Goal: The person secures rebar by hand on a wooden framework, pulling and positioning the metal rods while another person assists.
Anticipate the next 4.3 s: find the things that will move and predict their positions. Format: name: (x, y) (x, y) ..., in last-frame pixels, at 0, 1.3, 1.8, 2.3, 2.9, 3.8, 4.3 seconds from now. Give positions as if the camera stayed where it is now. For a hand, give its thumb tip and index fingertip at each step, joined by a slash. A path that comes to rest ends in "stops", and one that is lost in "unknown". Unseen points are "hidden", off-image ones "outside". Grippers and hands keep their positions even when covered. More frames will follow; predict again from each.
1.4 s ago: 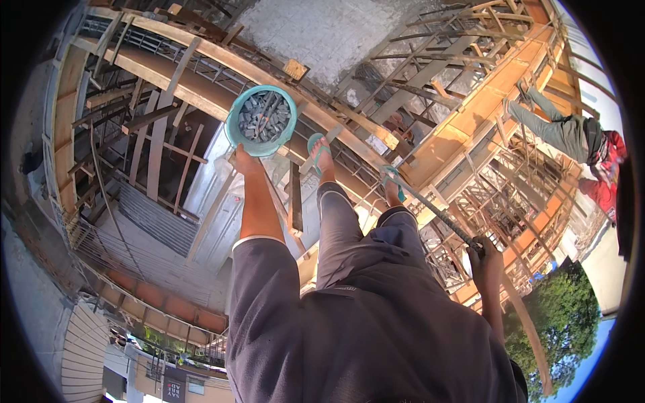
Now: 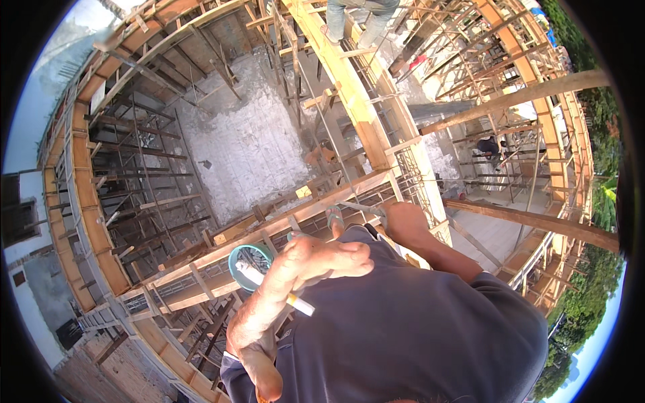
hooked rebar pry bar: (365, 209) (374, 244) (396, 266) (439, 274) (452, 249) (472, 243) (476, 227)
white cigarette: (299, 304) (214, 373) (214, 373) (214, 373) (238, 375) hidden hidden
left hand: (256, 387)/(311, 253) (268, 252)/(261, 247) (318, 222)/(310, 222) (482, 372)/(489, 351) outside/(519, 389) (310, 227)/(302, 210) (333, 214)/(321, 203)
right hand: (390, 219)/(389, 214) (377, 267)/(382, 262) (399, 285)/(399, 280) (433, 295)/(435, 293) (451, 266)/(450, 264) (479, 257)/(477, 255) (482, 241)/(483, 242)

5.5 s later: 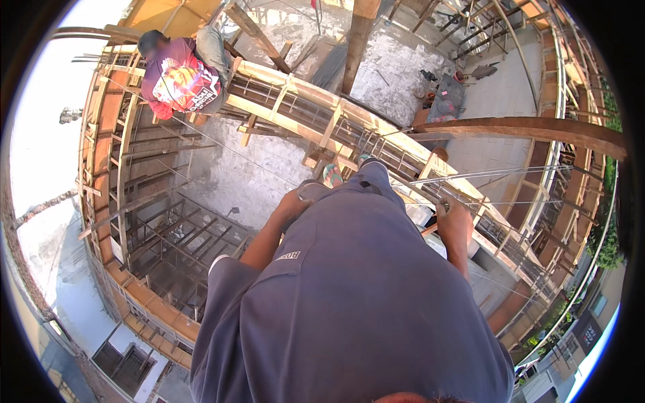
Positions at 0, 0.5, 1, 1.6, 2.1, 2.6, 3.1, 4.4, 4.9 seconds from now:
hooked rebar pry bar: (423, 193) (424, 180) (429, 166) (408, 121) (326, 72) (276, 53) (263, 61) (278, 82) (279, 85)
left hand: (314, 203)/(308, 191) (328, 203)/(320, 190) (344, 200)/(339, 184) (341, 194)/(335, 178) (306, 162)/(304, 148) (284, 169)/(284, 161) (326, 165)/(319, 166) (283, 82)/(285, 84) (273, 83)/(274, 83)
right hand: (440, 207)/(444, 203) (442, 189)/(443, 182) (454, 176)/(450, 168) (426, 125)/(422, 116) (360, 74)/(358, 70) (301, 53)/(300, 51) (277, 60)/(276, 58) (285, 84)/(287, 85) (284, 90)/(285, 90)

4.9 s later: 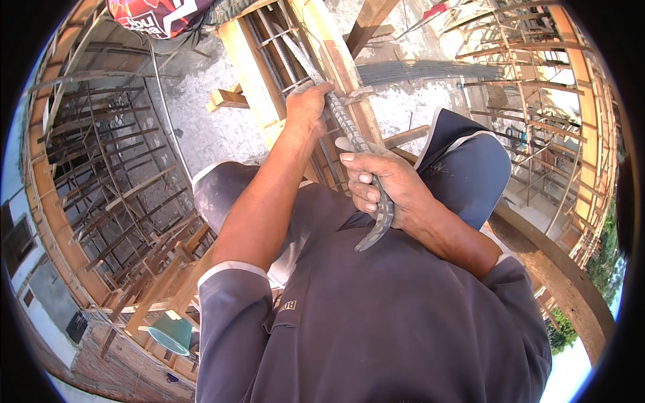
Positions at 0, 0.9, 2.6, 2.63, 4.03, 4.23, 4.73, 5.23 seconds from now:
hooked rebar pry bar: (349, 129) (346, 114) (327, 126) (326, 124) (311, 116) (327, 109) (337, 117) (323, 102)
white cigarette: hidden hidden hidden hidden hidden hidden (292, 132) (286, 114)
left hand: (331, 81)/(332, 81) (336, 80)/(333, 81) (306, 120)/(300, 121) (309, 123)/(300, 124) (322, 133)/(318, 126) (333, 132)/(336, 132) (309, 117)/(291, 115) (305, 99)/(284, 89)
right hand: (349, 160)/(348, 154) (357, 136)/(348, 138) (320, 123)/(319, 130) (319, 118)/(318, 125) (295, 89)/(296, 92) (308, 75)/(308, 78) (317, 91)/(318, 85) (302, 83)/(302, 86)

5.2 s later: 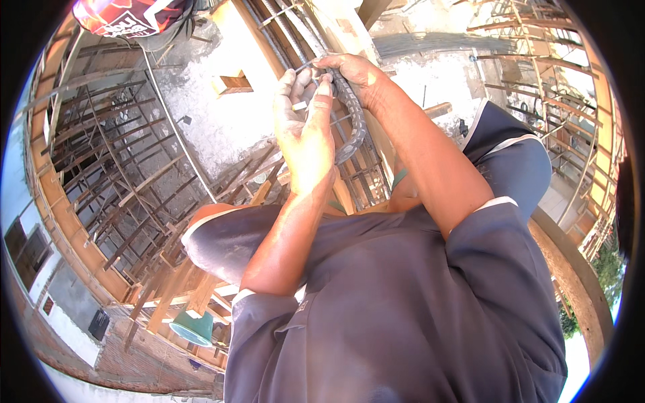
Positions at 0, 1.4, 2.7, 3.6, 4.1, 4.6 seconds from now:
hooked rebar pry bar: (341, 86) (312, 75) (368, 57) (349, 121) (473, 204) (610, 209)
left hand: (323, 87)/(295, 75) (111, 99)/(122, 86) (121, 91)/(133, 70) (335, 81)/(346, 85) (460, 139)/(467, 139) unknown
right hand: (315, 65)/(315, 68) (326, 138)/(336, 132) (379, 103)/(373, 95) (368, 242)/(374, 232) outside/(531, 395) unknown

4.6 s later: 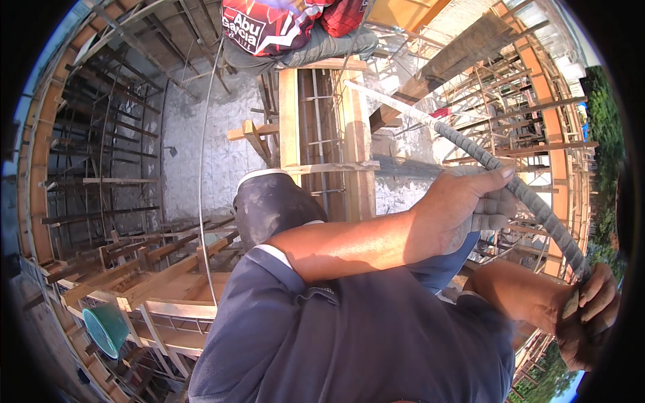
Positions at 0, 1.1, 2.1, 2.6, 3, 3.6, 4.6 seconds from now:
hooked rebar pry bar: (484, 159) (418, 95) (353, 74) (394, 73) (364, 62) (363, 44) (471, 100)
left hand: (505, 168)/(508, 185) (385, 84)/(395, 88) (337, 92)/(342, 92) (229, 70)/(230, 70) (246, 69)/(243, 67) (271, 63)/(265, 59) (383, 112)/(369, 81)

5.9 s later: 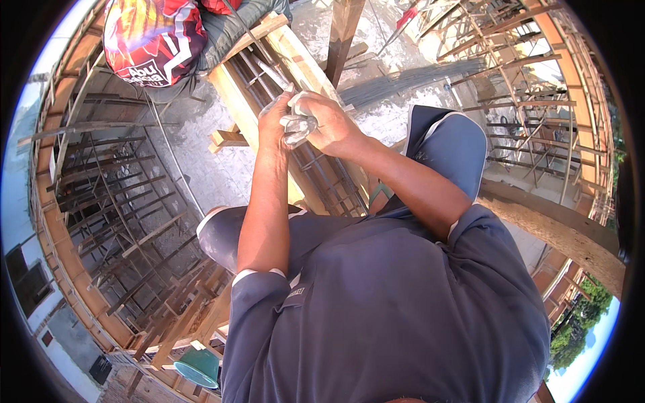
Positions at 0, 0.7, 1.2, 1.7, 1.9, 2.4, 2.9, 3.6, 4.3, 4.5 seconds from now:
hooked rebar pry bar: (289, 93) (296, 104) (292, 106) (329, 86) (268, 108) (270, 104) (276, 118) (288, 100) (286, 95) (291, 89)
white cigarette: hidden hidden hidden hidden hidden hidden hidden hidden (251, 121) (267, 116)
left hand: (288, 92)/(295, 93) (288, 92)/(295, 88) (277, 90)/(289, 93) (197, 108)/(199, 104) (178, 109)/(178, 106) (174, 114)/(178, 108) (168, 118)/(169, 112) (160, 125)/(160, 116) (264, 100)/(247, 89) (291, 96)/(264, 80)
right hand: (301, 125)/(295, 112) (303, 120)/(297, 109) (301, 112)/(288, 104) (327, 79)/(321, 82) (256, 124)/(255, 123) (252, 126)/(249, 125) (275, 109)/(268, 109) (288, 112)/(278, 104) (287, 100)/(275, 102) (286, 99)/(277, 99)

